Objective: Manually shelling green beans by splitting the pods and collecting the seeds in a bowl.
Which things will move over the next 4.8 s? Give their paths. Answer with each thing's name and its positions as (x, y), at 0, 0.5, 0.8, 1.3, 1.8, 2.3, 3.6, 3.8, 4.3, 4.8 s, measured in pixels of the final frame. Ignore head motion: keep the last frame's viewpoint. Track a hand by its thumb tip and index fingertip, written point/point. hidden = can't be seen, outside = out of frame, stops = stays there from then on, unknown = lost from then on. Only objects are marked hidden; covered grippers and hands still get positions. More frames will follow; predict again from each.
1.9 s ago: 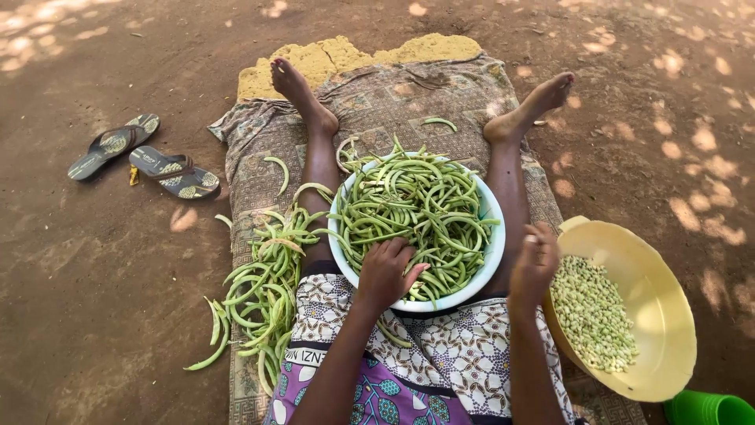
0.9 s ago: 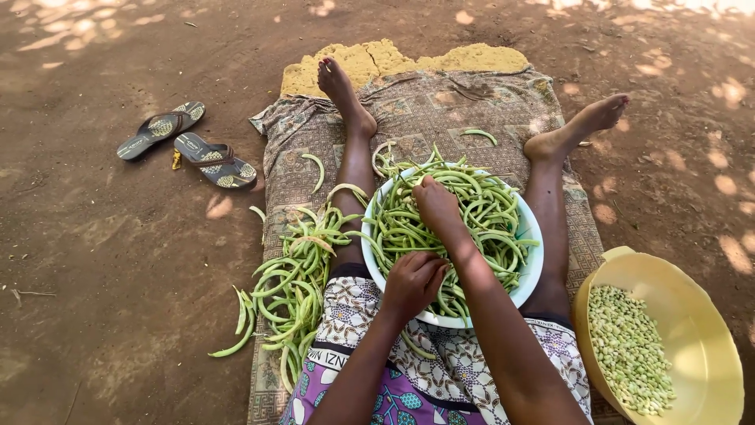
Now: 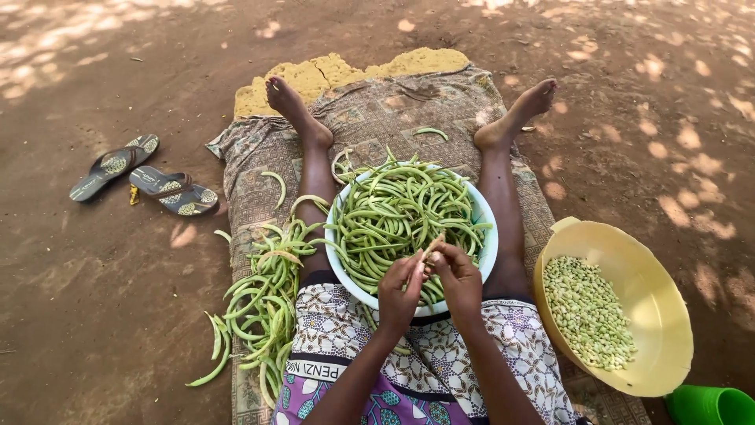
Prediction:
pale yellow-green bean pod: (429, 249) (428, 246) (431, 246) (425, 244) (426, 247) (427, 247) (426, 250) (418, 253) (412, 264) (414, 257)
left hand: (422, 267)/(421, 252) (416, 266)/(416, 248) (417, 266)/(417, 248) (418, 268)/(418, 249) (417, 268)/(418, 250) (413, 270)/(413, 251) (412, 262)/(412, 244) stops
right hand: (437, 256)/(435, 248) (428, 258)/(423, 253) (430, 257)/(425, 253) (427, 258)/(421, 249) (425, 259)/(420, 252) (423, 256)/(419, 261) (422, 258)/(420, 260) (416, 261)/(418, 261) (421, 262)/(417, 260) (418, 267)/(417, 265)

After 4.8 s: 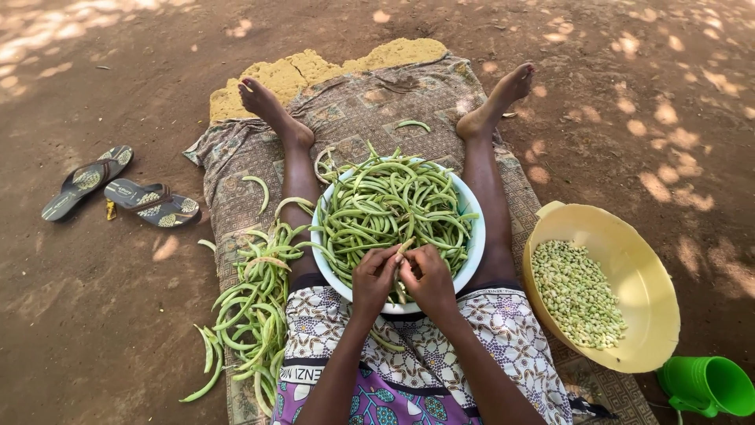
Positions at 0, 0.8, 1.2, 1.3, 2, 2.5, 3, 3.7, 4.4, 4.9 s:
pale yellow-green bean pod: (401, 253) (399, 259) (400, 262) (402, 266) (400, 264) (403, 268) (400, 263) (400, 269) (395, 266) (395, 274)
right hand: (406, 262)/(405, 260) (400, 258)/(406, 253) (401, 260)/(404, 249) (406, 257)/(406, 253) (409, 254)/(403, 248) (412, 253)/(402, 252) (412, 253)/(399, 257) (397, 259)/(400, 270) (402, 269)/(388, 263) (404, 250)/(407, 256)

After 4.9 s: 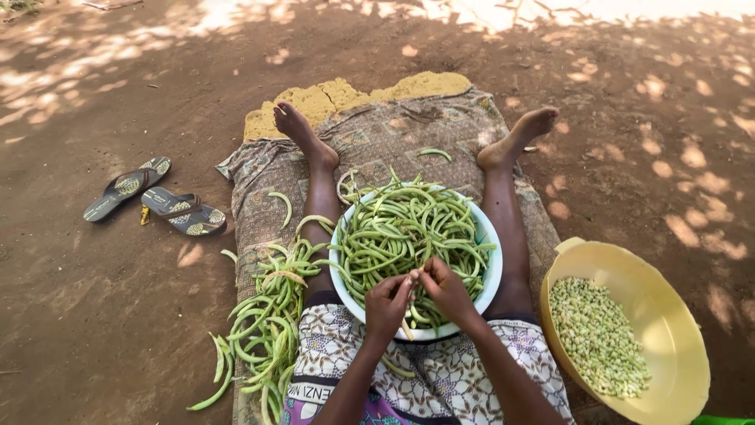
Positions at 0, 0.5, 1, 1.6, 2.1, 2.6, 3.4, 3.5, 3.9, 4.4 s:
right hand: (419, 271)/(422, 278) (416, 281)/(412, 280) (415, 276)/(418, 281) (425, 279)/(415, 278) (418, 274)/(415, 278) (424, 273)/(413, 283) (412, 283)/(408, 291) stops

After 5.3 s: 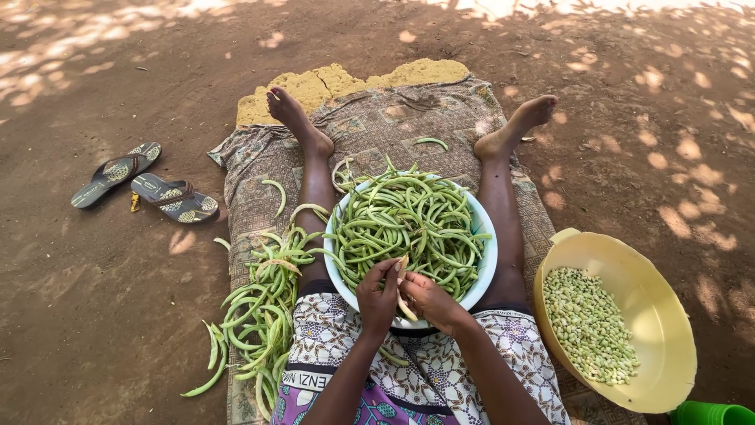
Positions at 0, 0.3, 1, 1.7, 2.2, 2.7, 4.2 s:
pale yellow-green bean pod: (401, 286) (396, 286) (422, 258) (415, 263) (410, 267) (416, 266) (411, 273)
left hand: (397, 265)/(399, 260) (387, 264)/(391, 258) (411, 272)/(410, 257) (403, 268)/(407, 263) (398, 269)/(405, 266) (397, 270)/(406, 274) (399, 263)/(407, 260)
right hand: (398, 281)/(397, 287) (398, 282)/(390, 294) (420, 261)/(414, 266) (417, 263)/(410, 264) (414, 266)/(408, 265) (414, 266)/(407, 265) (408, 267)/(400, 277)

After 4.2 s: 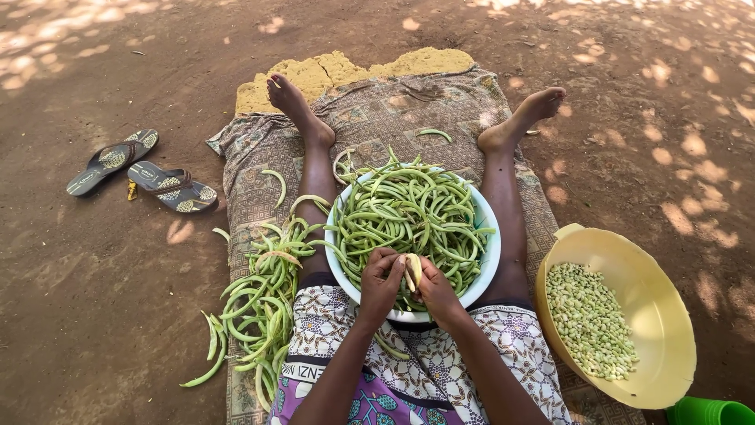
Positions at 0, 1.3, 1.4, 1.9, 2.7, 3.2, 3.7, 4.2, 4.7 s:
pale yellow-green bean pod: (413, 268) (409, 267) (416, 267) (400, 265) (405, 261) (395, 256) (396, 260) (420, 246) (436, 242)
left hand: (400, 258)/(409, 255) (400, 259)/(407, 254) (411, 261)/(410, 252) (403, 262)/(406, 259) (411, 268)/(412, 269) (398, 258)/(401, 259) (401, 261)/(406, 270) (412, 263)/(412, 255) (416, 265)/(417, 252)
right hand: (410, 261)/(401, 271) (409, 268)/(400, 272) (410, 263)/(401, 271) (416, 266)/(408, 275) (411, 279)/(402, 275) (413, 275)/(404, 274) (410, 268)/(402, 280) (421, 260)/(411, 270) (422, 257)/(416, 270)

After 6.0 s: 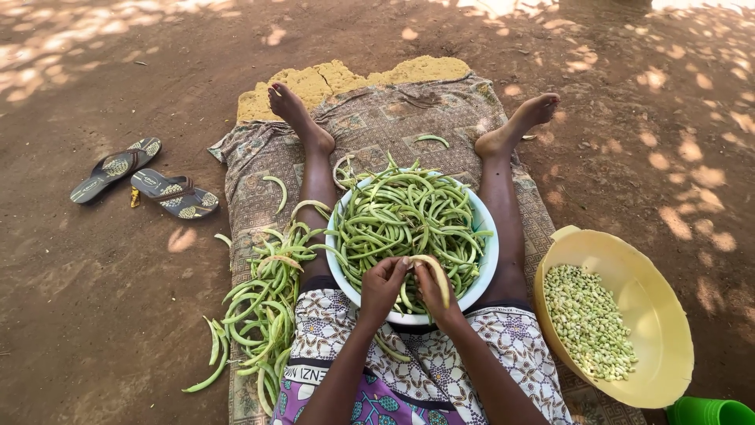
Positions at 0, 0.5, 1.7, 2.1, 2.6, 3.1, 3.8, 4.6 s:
pale yellow-green bean pod: (435, 269) (423, 266) (416, 254) (415, 269) (441, 277) (382, 243) (318, 235) (315, 247)
handful of shelled bean seeds: hidden (411, 289) (410, 290) (412, 293) (413, 292) (425, 285) (582, 303) hidden
left hand: (403, 261)/(409, 262) (402, 261)/(410, 272) (406, 264)/(411, 273) (404, 264)/(410, 273) (411, 267)/(415, 268) (390, 257)/(399, 257) (350, 253)/(351, 244) (332, 247)/(338, 235)
right hand: (419, 264)/(413, 272) (411, 268)/(407, 279) (410, 268)/(405, 274) (410, 269)/(410, 274) (409, 274)/(413, 278) (424, 274)/(415, 269) (602, 283)/(586, 284) (412, 268)/(399, 246)

